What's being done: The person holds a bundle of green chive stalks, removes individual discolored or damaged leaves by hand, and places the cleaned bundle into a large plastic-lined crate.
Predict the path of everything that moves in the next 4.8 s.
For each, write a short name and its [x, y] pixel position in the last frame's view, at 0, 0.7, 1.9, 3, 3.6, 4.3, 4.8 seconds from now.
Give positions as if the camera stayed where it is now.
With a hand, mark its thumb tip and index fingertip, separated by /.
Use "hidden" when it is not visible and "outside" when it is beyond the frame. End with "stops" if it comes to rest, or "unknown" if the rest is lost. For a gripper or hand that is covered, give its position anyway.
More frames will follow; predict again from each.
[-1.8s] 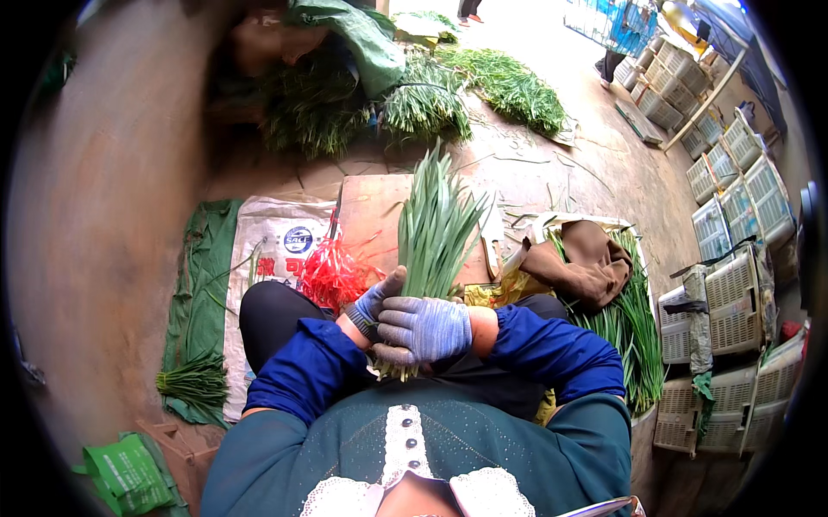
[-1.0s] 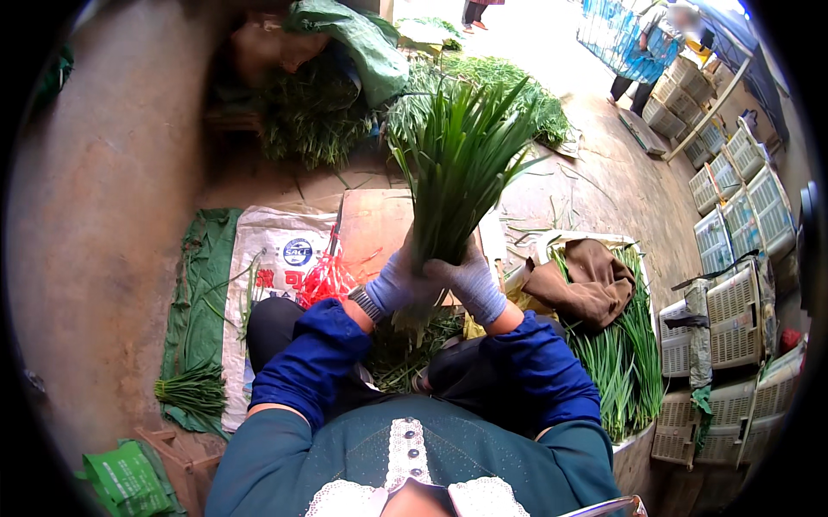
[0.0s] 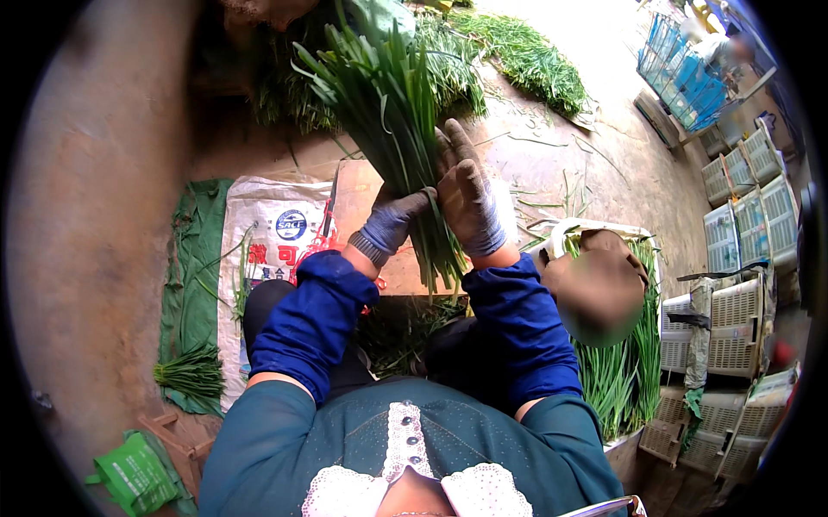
bunch of green chives: [395, 142] [265, 224] [233, 227] [375, 193] [399, 202] [396, 205] [394, 194]
left hand: [431, 193]/[432, 172] [279, 222]/[298, 210] [222, 215]/[234, 208] [390, 201]/[379, 203] [404, 198]/[365, 184] [375, 253]/[370, 246] [413, 258]/[414, 246]
right hand: [473, 164]/[448, 123] [400, 320]/[396, 303] [402, 277]/[394, 252] [418, 264]/[415, 240] [431, 248]/[426, 241] [437, 244]/[435, 240] [429, 236]/[431, 237]

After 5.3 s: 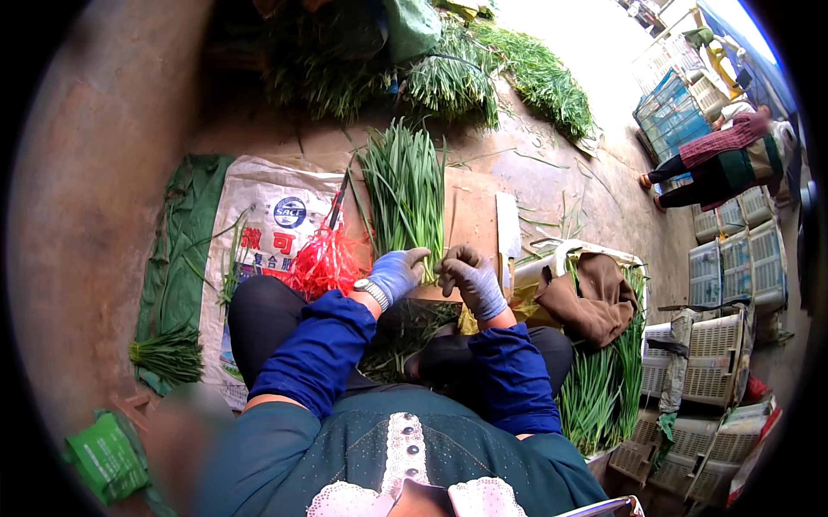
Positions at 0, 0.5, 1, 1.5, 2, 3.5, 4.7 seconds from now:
left hand: [422, 264]/[426, 253] [376, 258]/[374, 260] [398, 244]/[374, 245] [390, 245]/[370, 242] [398, 246]/[368, 232] [404, 245]/[371, 231] [394, 237]/[367, 226]
right hand: [447, 261]/[447, 266] [445, 263]/[446, 264] [397, 273]/[401, 268] [425, 259]/[430, 260] [422, 259]/[419, 246] [408, 257]/[407, 263] [479, 277]/[481, 265]

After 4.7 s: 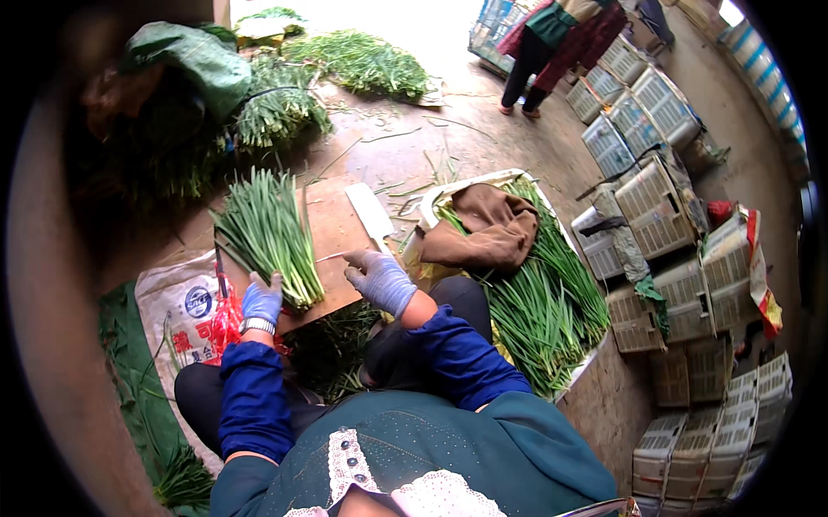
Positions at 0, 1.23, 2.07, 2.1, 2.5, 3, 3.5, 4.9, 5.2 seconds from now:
bunch of green chives: hidden [535, 323] [547, 324] [547, 326] [567, 319] [563, 317] [567, 315] [556, 306] [553, 299]
left hand: [276, 274]/[254, 277] [649, 443]/[637, 429] [550, 344]/[580, 321] [550, 347]/[584, 321] [551, 347]/[586, 318] [554, 336]/[579, 324] [565, 334]/[588, 313] [563, 314]/[574, 302] [571, 313]/[574, 292]
right hand: [350, 269]/[349, 258] [545, 352]/[572, 330] [551, 359]/[568, 327] [552, 358]/[569, 326] [562, 354]/[590, 322] [562, 355]/[576, 339] [573, 328]/[580, 321] [544, 335]/[544, 333] [553, 314]/[554, 307]

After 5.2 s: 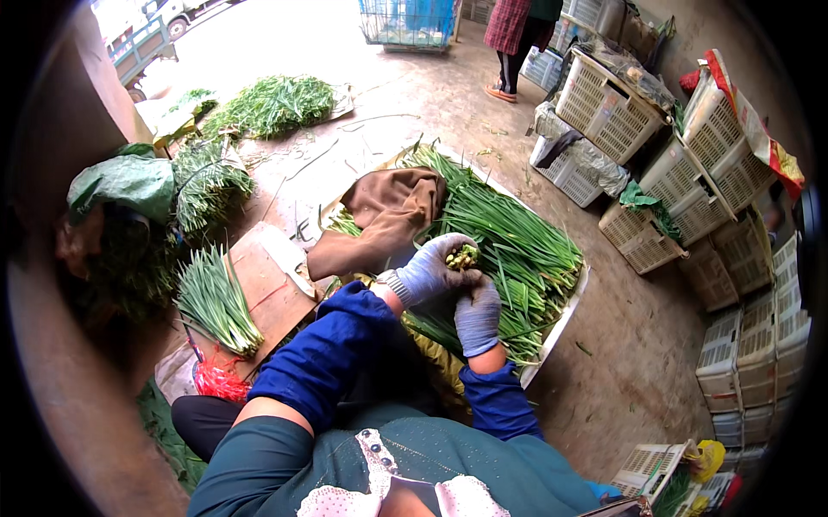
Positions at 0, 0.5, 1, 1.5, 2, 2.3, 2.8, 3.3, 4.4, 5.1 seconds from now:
bunch of green chives: [453, 269] [429, 255] [302, 177] [183, 270] [189, 328] [184, 320] [190, 286] [243, 255] [180, 363] [184, 377]
left hand: [479, 277]/[476, 251] [454, 233]/[453, 218] [222, 141]/[222, 136] [188, 306]/[168, 297] [279, 415]/[280, 405] [272, 404]/[273, 394] [229, 373]/[194, 335] [274, 297]/[277, 286] [184, 367]/[183, 341] [170, 381]/[180, 349]
right hand: [464, 285]/[464, 276] [425, 301]/[465, 256] [469, 306]/[474, 281] [248, 298]/[208, 306] [219, 347]/[214, 368] [225, 344]/[217, 361] [214, 330]/[206, 319] [256, 299]/[253, 291] [219, 375]/[215, 364] [218, 356]/[219, 348]

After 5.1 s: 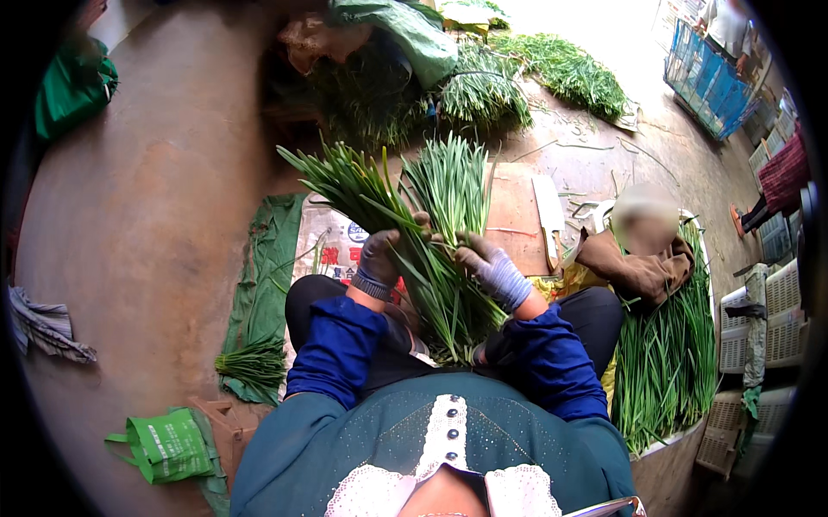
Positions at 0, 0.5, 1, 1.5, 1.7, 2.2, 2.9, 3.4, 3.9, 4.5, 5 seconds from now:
bunch of green chives: [401, 239] [372, 231] [361, 234] [358, 235] [362, 234] [362, 232] [355, 235] [347, 232] [342, 224] [339, 223] [325, 229]
left hand: [389, 234]/[423, 213] [347, 220]/[360, 204] [319, 218]/[334, 209] [328, 223]/[338, 210] [335, 223]/[343, 213] [335, 224]/[336, 208] [307, 222]/[308, 209] [327, 221]/[336, 208] [333, 217]/[345, 204] [324, 212]/[331, 204] [293, 214]/[305, 203]
right hand: [460, 252]/[456, 242] [454, 294]/[460, 263] [478, 265]/[483, 269] [438, 309]/[427, 277] [436, 296]/[424, 271] [444, 284]/[435, 263] [444, 285]/[445, 276] [406, 299]/[412, 270] [410, 293]/[414, 263] [427, 282]/[424, 260] [476, 331]/[470, 315]

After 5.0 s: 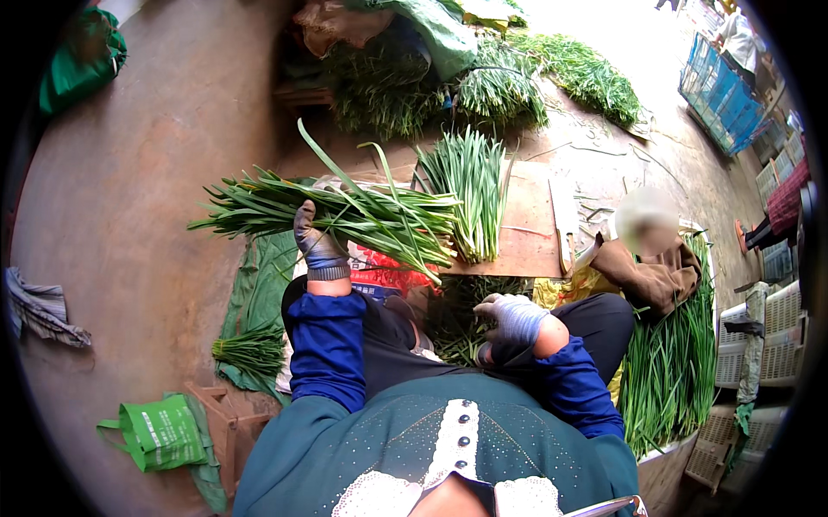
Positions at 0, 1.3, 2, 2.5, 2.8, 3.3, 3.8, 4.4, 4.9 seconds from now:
bunch of green chives: [339, 217] [364, 231] [358, 225] [347, 229] [355, 220] [344, 222] [346, 218] [352, 214] [334, 214]
left hand: [306, 201]/[319, 189] [310, 215]/[313, 195] [293, 208]/[312, 195] [284, 208]/[300, 194] [288, 206]/[307, 193] [288, 208]/[301, 194] [304, 202]/[318, 187] [312, 202]/[323, 187] [297, 203]/[315, 187]
right hand: [488, 330]/[482, 313] [450, 273]/[449, 262] [475, 250]/[478, 211] [485, 289]/[492, 283] [444, 283]/[440, 254] [466, 299]/[458, 292] [402, 314]/[404, 318] [444, 259]/[440, 265] [475, 338]/[470, 314]

